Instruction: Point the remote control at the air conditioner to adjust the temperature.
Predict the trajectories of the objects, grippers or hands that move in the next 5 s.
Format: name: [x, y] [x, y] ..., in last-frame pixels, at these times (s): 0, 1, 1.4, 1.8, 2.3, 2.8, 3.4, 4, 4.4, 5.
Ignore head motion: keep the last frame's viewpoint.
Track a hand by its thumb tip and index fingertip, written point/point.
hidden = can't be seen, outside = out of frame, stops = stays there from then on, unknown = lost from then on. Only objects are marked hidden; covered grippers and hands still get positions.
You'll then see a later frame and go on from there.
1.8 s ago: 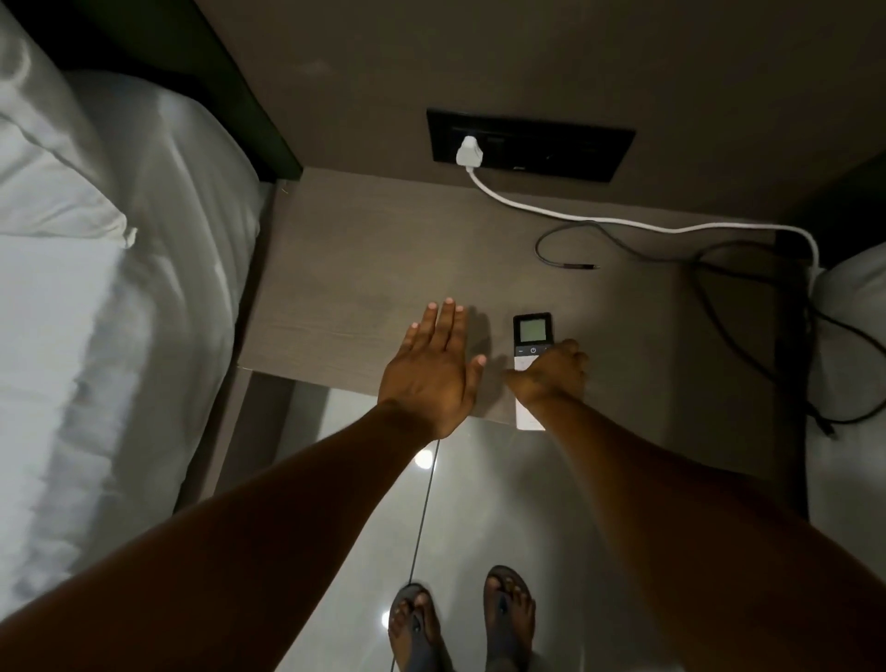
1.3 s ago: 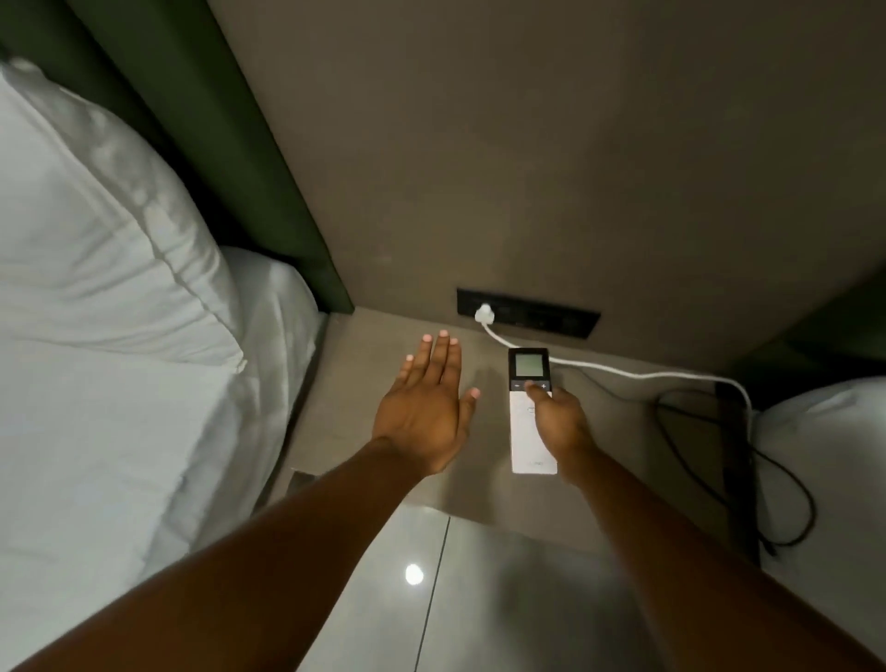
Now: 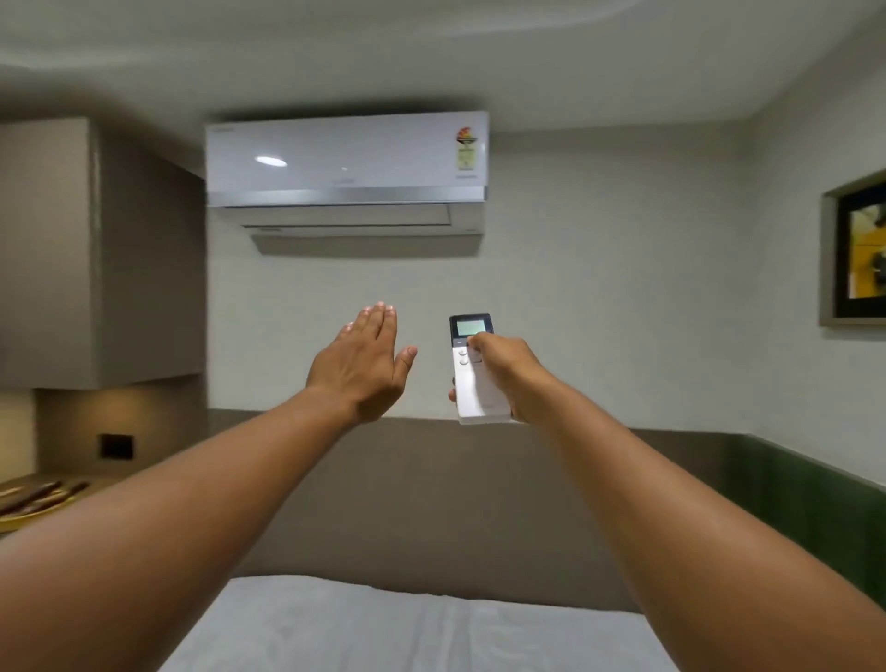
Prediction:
white air conditioner remote with black display: [479, 369] [397, 338] [390, 333] [390, 334] [399, 339] [399, 332] [392, 331] [388, 335] [386, 334] [378, 337]
left hand: [411, 345]/[388, 305] [313, 328]/[300, 288] [314, 329]/[301, 289] [314, 332]/[302, 289] [323, 337]/[309, 291] [320, 324]/[304, 278] [319, 324]/[303, 277] [313, 325]/[295, 278] stops
right hand: [478, 358]/[466, 364] [391, 326]/[383, 331] [380, 318]/[373, 326] [384, 328]/[378, 331] [393, 331]/[386, 334] [391, 323]/[386, 326] [384, 323]/[378, 327] [380, 326]/[377, 330] [378, 325]/[374, 329] [374, 327]/[368, 330]

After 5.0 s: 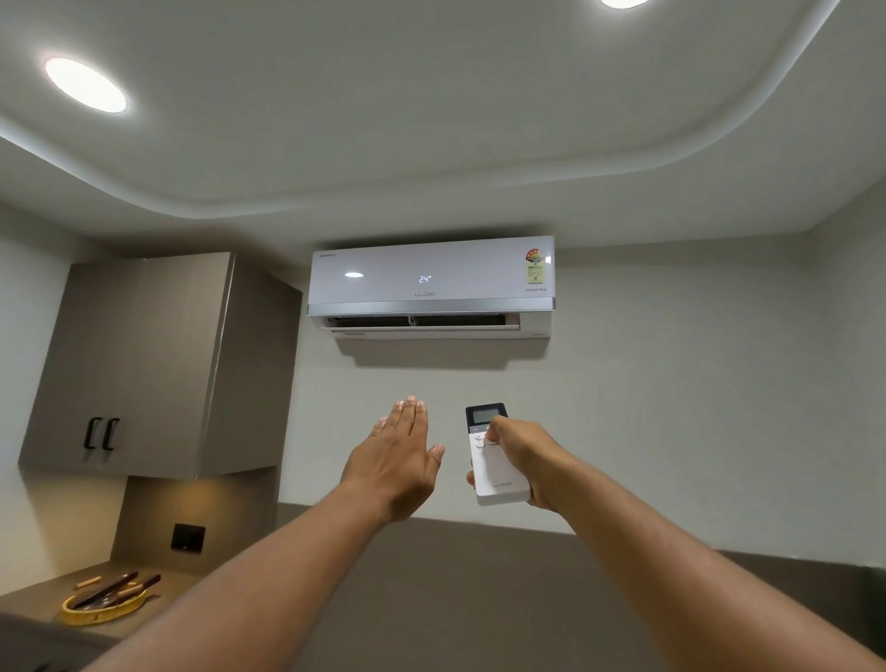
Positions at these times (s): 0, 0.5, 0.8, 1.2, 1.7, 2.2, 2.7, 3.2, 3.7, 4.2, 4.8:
right hand: [494, 444]/[487, 447] [488, 445]/[480, 447] [488, 444]/[480, 447] [488, 446]/[481, 448] [486, 446]/[479, 449] [481, 445]/[473, 449] [480, 440]/[472, 447] stops

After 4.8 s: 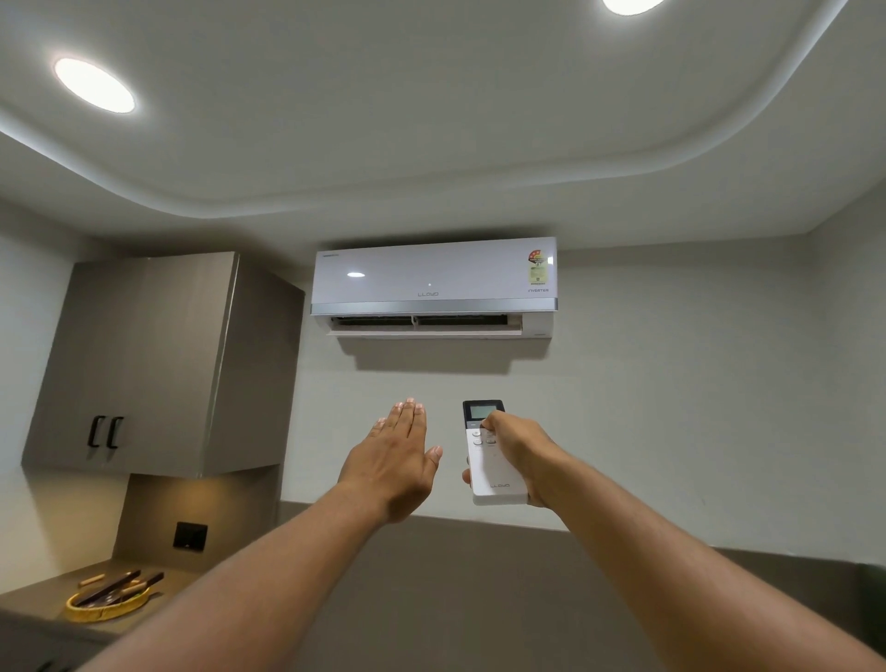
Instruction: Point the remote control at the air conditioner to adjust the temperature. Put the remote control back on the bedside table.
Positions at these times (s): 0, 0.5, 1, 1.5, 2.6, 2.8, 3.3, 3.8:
white air conditioner remote with black display: [493, 452] [497, 455] [537, 472] [740, 523] hidden hidden hidden hidden
left hand: [437, 444]/[419, 400] [445, 444]/[429, 401] [488, 459]/[469, 419] [667, 506]/[634, 457] unknown
right hand: [488, 432]/[479, 444] [493, 436]/[484, 448] [524, 447]/[521, 460] [737, 500]/[736, 513] unknown

